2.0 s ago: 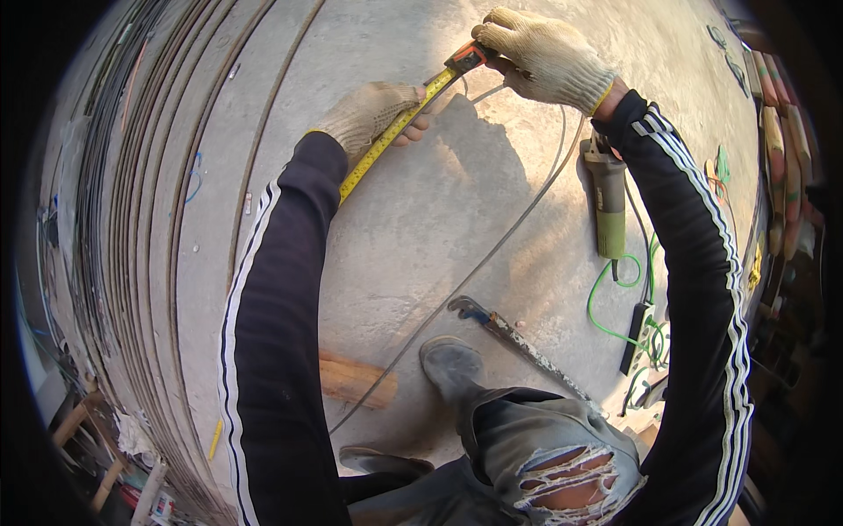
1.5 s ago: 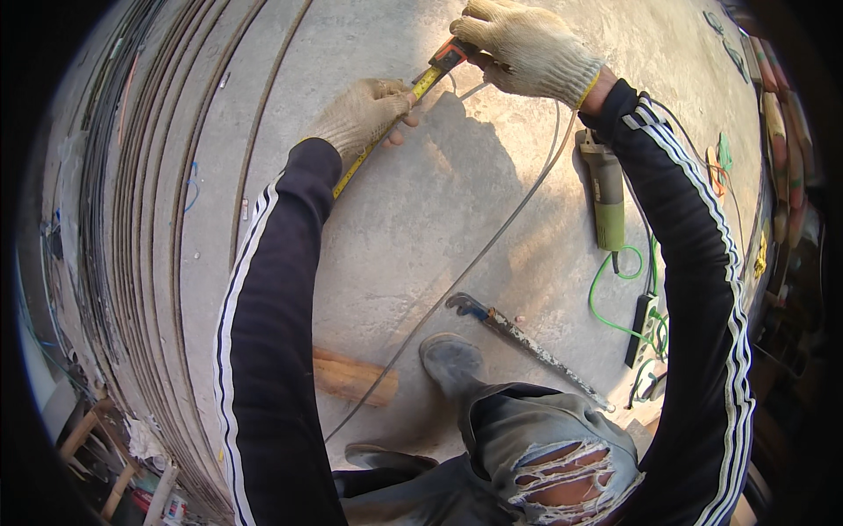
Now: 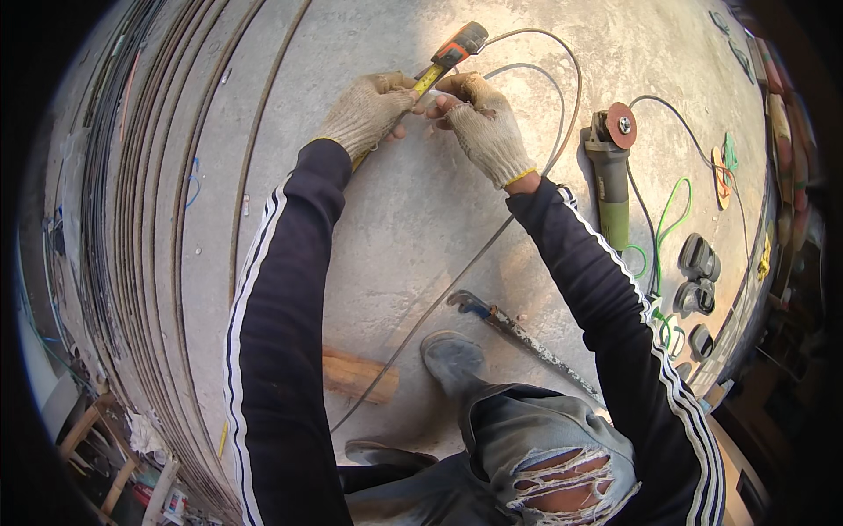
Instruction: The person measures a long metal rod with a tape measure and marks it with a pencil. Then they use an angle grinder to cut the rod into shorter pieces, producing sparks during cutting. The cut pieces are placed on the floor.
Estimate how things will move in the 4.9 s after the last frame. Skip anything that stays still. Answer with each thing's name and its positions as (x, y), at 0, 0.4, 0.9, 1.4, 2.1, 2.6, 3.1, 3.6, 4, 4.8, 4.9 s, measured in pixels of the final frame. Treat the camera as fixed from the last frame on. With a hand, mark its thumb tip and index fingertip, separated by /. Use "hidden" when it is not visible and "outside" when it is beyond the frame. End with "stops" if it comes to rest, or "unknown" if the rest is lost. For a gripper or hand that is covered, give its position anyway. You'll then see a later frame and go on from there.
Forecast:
orange and black tape measure: (460, 46) (459, 45) (461, 43) (437, 49) (448, 55) (461, 57) (468, 53) (476, 45) (419, 93) (397, 111) (397, 114)
long U-bent metal rod: (569, 50) (569, 49) (572, 47) (579, 49) (578, 54) (573, 52) (552, 44) (552, 47) (491, 96) (452, 116) (451, 118)
small white marking chalk: (431, 96) (428, 94) (427, 102) (434, 93) (456, 106) hidden hidden hidden hidden hidden hidden
left hand: (412, 95)/(414, 93) (412, 94)/(416, 93) (414, 92)/(418, 88) (420, 91)/(415, 85) (425, 95)/(432, 83) (437, 98)/(426, 87) (315, 175)/(318, 168) (247, 309)/(254, 299) (232, 340)/(235, 331) (254, 360)/(249, 361) (254, 359)/(250, 364)
right hand: (438, 99)/(434, 89) (432, 96)/(429, 89) (431, 103)/(429, 101) (440, 93)/(436, 90) (454, 103)/(452, 103) (442, 90)/(446, 95) (457, 79)/(456, 85) (462, 70)/(460, 74) (467, 66)/(468, 72) (474, 61)/(474, 68) (474, 61)/(475, 68)

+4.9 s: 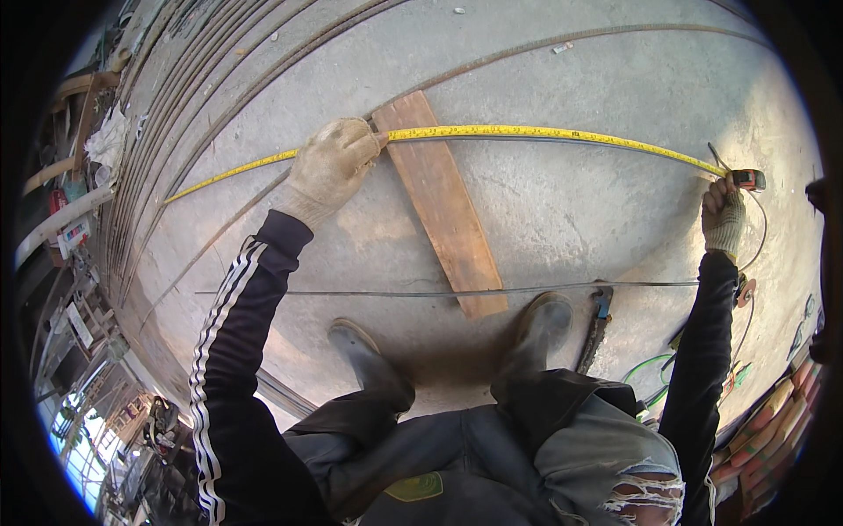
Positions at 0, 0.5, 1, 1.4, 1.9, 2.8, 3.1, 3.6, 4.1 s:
orange and black tape measure: (747, 180) (745, 179) (747, 177) (746, 176) (744, 176) (735, 173) (721, 158) (682, 142) (492, 98)
long U-bent metal rod: (765, 221) (765, 223) (766, 222) (766, 223) (763, 222) (754, 221) (751, 224) (752, 232) (752, 234)
left hand: (370, 150)/(362, 149) (354, 156)/(345, 154) (365, 145)/(363, 128) (428, 154)/(437, 131) (458, 144)/(456, 137) (468, 144)/(468, 135) (471, 144)/(466, 137) (471, 138)/(471, 134) (470, 140)/(476, 126)
right hand: (731, 175)/(727, 179) (729, 175)/(726, 177) (728, 175)/(724, 176) (726, 175)/(723, 175) (725, 172)/(721, 173) (716, 168)/(715, 172) (709, 159)/(711, 170) (690, 173)/(688, 172) (544, 177)/(536, 166)

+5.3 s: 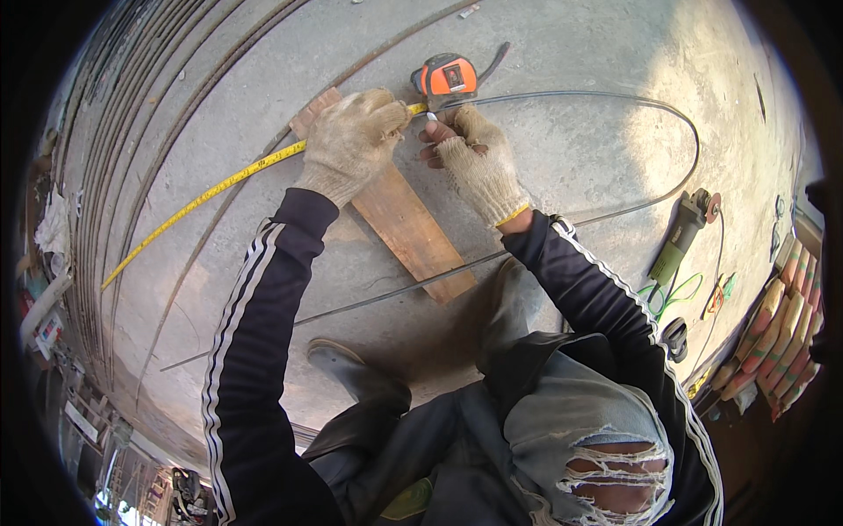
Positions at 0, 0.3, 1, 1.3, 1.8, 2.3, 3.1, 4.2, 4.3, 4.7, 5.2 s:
orange and black tape measure: (447, 79) (448, 78) (448, 78) (446, 77) (448, 77) (452, 77) (475, 64) (445, 68) (438, 72) (429, 78) (388, 108)
long U-bent metal rod: (698, 142) (696, 139) (695, 141) (698, 145) (698, 144) (692, 144) (683, 131) (686, 94) (687, 99) (685, 104) (618, 134)
small white marking chalk: (431, 117) (431, 116) (440, 135) (433, 115) (432, 114) (461, 122) hidden hidden hidden hidden hidden
left hand: (396, 129)/(401, 116) (397, 129)/(402, 115) (398, 124)/(401, 113) (399, 125)/(401, 114) (400, 124)/(401, 114) (409, 121)/(413, 110) (444, 112)/(438, 88) (419, 112)/(441, 90) (431, 180)/(436, 154) (189, 256)/(192, 239) (207, 232)/(211, 227)
right hand: (430, 125)/(430, 132) (428, 125)/(429, 129) (436, 137)/(444, 149) (434, 122)/(437, 133) (430, 126)/(436, 136) (451, 112)/(443, 113) (251, 173)/(269, 170) (276, 185)/(289, 179) (276, 185)/(288, 179) (275, 183)/(289, 175) (281, 173)/(301, 170)

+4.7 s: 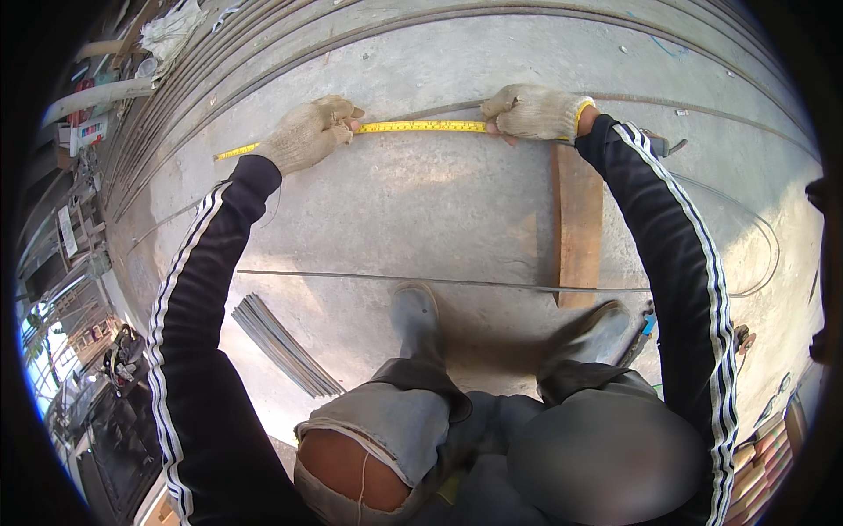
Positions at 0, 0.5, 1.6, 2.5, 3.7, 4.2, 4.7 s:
orange and black tape measure: (656, 146) (633, 148) (621, 131) (629, 140) (623, 135) (615, 123) (598, 112)
long U-bent metal rod: (780, 255) (740, 250) (727, 257) (689, 260) (668, 245) (676, 249) (668, 244)
left hand: (354, 131)/(359, 119) (381, 124)/(377, 123) (382, 115)/(375, 123) (383, 116)/(379, 121) (383, 117)/(381, 120) (384, 116)/(379, 124) (383, 118)/(375, 126)
right hand: (488, 129)/(495, 131) (500, 126)/(510, 135) (509, 114)/(513, 122) (402, 148)/(398, 145) (398, 154)/(402, 166) (395, 137)/(402, 138) (401, 143)/(408, 147)

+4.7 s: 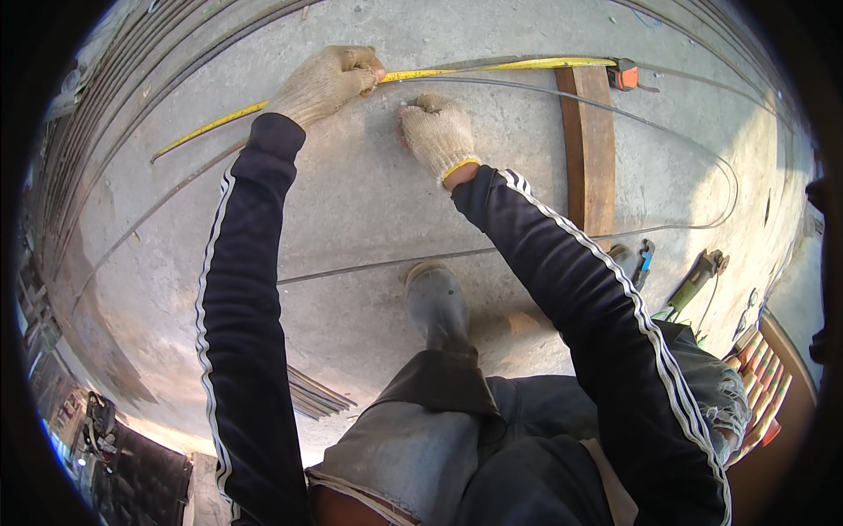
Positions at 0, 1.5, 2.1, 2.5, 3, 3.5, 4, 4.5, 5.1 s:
orange and black tape measure: (623, 75) (604, 69) (410, 114) (362, 221) (366, 217) (366, 230) (168, 288) (184, 265) hidden
long U-bent metal rod: (738, 189) (737, 206) (740, 220) (740, 220) (740, 220) (740, 220) (740, 220) (740, 220) (756, 234)
left hand: (383, 75)/(368, 87) (372, 62)/(356, 67) (381, 259)/(324, 228) (293, 233)/(343, 181) (311, 221)/(347, 181) (317, 220)/(333, 195) (149, 286)/(151, 281) (175, 262)/(175, 270) (189, 164)/(183, 138)
right hand: (398, 106)/(401, 112) (598, 81)/(595, 52) (387, 169)/(384, 107) (357, 279)/(336, 231) (369, 219)/(317, 205) (345, 250)/(327, 234) outside (738, 254)/(740, 248) (596, 284)/(588, 283)

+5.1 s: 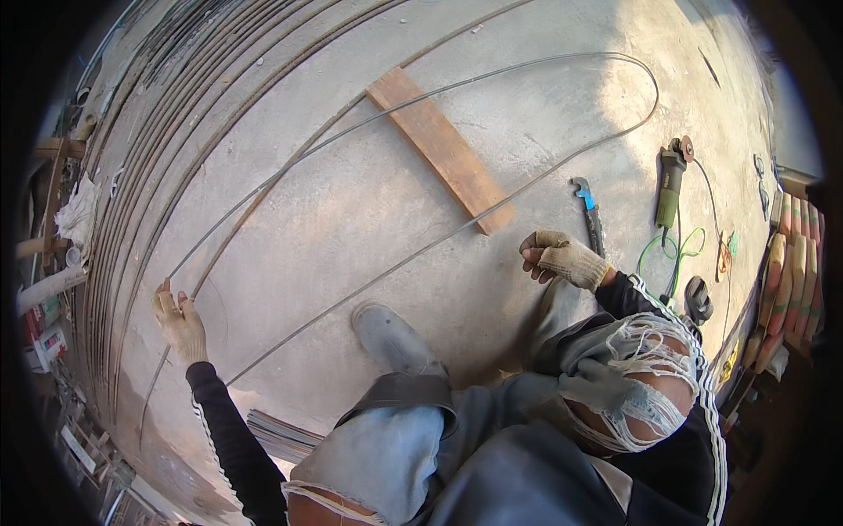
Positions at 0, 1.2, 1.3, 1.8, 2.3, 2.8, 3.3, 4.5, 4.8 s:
long U-bent metal rod: (656, 84) (666, 47) (668, 40) (673, 39) (686, 41) stops
green and black angle grinder: (670, 181) (670, 181) (670, 181) (670, 181) (673, 180) (662, 177) (648, 195) (657, 181) (660, 159)
left hand: (179, 299)/(168, 282) (273, 210)/(265, 203) (298, 186)/(288, 177) (332, 150)/(322, 142) (302, 185)/(292, 152) (304, 316)/(296, 272) (639, 221)/(612, 201) (641, 169)/(622, 169) (620, 228)/(623, 176)
right hand: (529, 253)/(525, 256) (511, 155)/(498, 153) (527, 134)/(521, 138) (552, 112)/(542, 120) (652, 211)/(658, 207) (652, 190)/(663, 190) (634, 227)/(647, 210) (659, 191)/(638, 185) (669, 153)/(652, 152)

